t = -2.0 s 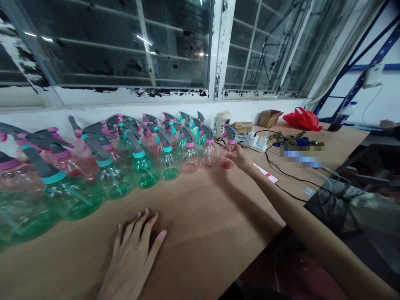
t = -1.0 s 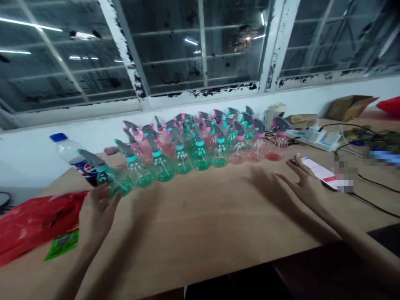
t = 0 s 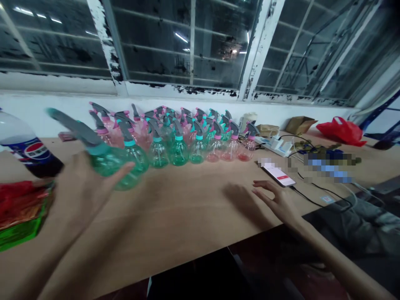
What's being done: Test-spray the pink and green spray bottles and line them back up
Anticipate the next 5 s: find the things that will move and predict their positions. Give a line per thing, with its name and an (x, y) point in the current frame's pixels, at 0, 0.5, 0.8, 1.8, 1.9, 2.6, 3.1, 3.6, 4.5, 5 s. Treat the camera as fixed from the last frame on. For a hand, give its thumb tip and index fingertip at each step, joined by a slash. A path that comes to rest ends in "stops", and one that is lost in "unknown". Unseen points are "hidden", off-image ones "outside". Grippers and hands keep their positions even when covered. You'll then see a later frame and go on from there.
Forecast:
green spray bottle with grey trigger: (112, 162) (230, 192) (238, 196) (233, 198) (231, 200) (233, 197) (238, 192) stops
left hand: (130, 165)/(97, 157) (236, 210)/(223, 189) (248, 218)/(231, 184) (233, 222)/(225, 188) (233, 223)/(225, 188) (233, 223)/(223, 189) (210, 208)/(207, 183) (202, 198)/(196, 182) stops
right hand: (254, 191)/(253, 187) (221, 197)/(227, 164) (227, 181)/(227, 169) (227, 179)/(224, 166) unknown

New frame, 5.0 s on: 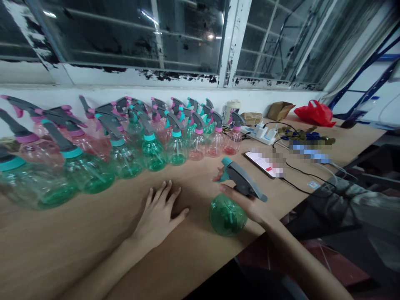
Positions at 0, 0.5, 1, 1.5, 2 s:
green spray bottle with grey trigger: (229, 207) (229, 208) (229, 207) (228, 216) (229, 218)
right hand: (219, 186)/(216, 179) (219, 189)/(214, 171) (221, 188)/(213, 170) (214, 192)/(214, 189) (216, 196)/(210, 187)

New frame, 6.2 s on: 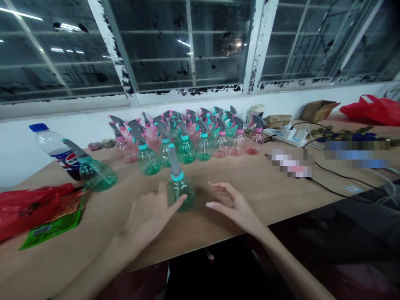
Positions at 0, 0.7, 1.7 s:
green spray bottle with grey trigger: (181, 188) (241, 191) (239, 184)
left hand: (183, 194)/(167, 195) (243, 210)/(225, 203) (232, 207)/(226, 189)
right hand: (210, 207)/(212, 188) (232, 171)/(236, 164) (229, 169)/(228, 161)

